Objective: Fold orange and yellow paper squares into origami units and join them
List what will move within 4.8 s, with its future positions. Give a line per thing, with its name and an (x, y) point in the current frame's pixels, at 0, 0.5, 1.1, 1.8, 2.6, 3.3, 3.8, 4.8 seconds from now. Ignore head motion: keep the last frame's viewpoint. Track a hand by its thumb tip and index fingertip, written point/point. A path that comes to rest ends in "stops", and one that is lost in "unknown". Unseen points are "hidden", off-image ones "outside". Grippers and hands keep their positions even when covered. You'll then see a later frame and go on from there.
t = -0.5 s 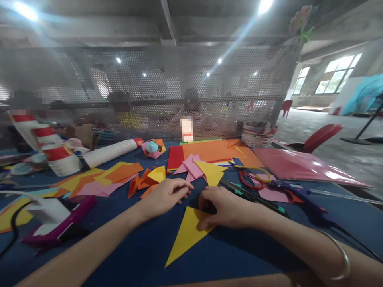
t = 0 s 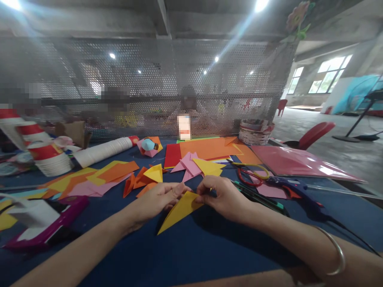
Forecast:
yellow paper square: (181, 209) (185, 204) (188, 205) (185, 191) (184, 186) (184, 188) (184, 188) (185, 184)
right hand: (198, 199)/(199, 198) (202, 190)/(200, 195) (201, 187)/(193, 188) (208, 191)/(198, 195) (196, 196)/(191, 195) (200, 193)/(193, 195) (197, 203)/(189, 198) (195, 195)/(199, 200)

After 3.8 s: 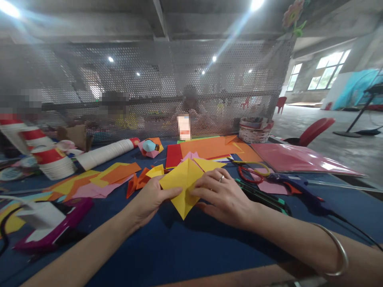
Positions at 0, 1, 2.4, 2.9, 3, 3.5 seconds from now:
yellow paper square: (186, 187) (187, 182) (186, 184) (187, 194) (191, 195) (197, 216)
left hand: (185, 180)/(189, 179) (190, 196)/(190, 182) (189, 183)/(189, 187) (190, 190)/(192, 186) (187, 190)/(183, 171) (177, 226)/(193, 225)
right hand: (199, 201)/(191, 196) (196, 193)/(201, 197) (199, 195)/(202, 199) (211, 196)/(196, 201) (215, 195)/(202, 203) (214, 227)/(212, 230)

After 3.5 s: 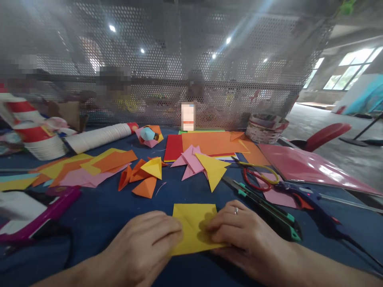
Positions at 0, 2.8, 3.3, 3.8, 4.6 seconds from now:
yellow paper square: (195, 228) (195, 214) (197, 216) (194, 208) (194, 214)
right hand: (214, 244)/(211, 248) (209, 204)/(209, 201) (215, 206)/(212, 198) (207, 210)/(201, 223) (204, 224)/(204, 240)

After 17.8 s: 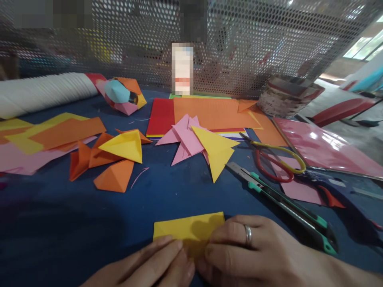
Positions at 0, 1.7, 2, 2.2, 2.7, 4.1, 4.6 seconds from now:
yellow paper square: (190, 236) (191, 241) (190, 245) (190, 246) (192, 245) (193, 247) (193, 239)
right hand: (219, 274)/(197, 275) (226, 286)/(206, 285) outside/(206, 285) outside outside outside/(205, 286) outside/(207, 282)

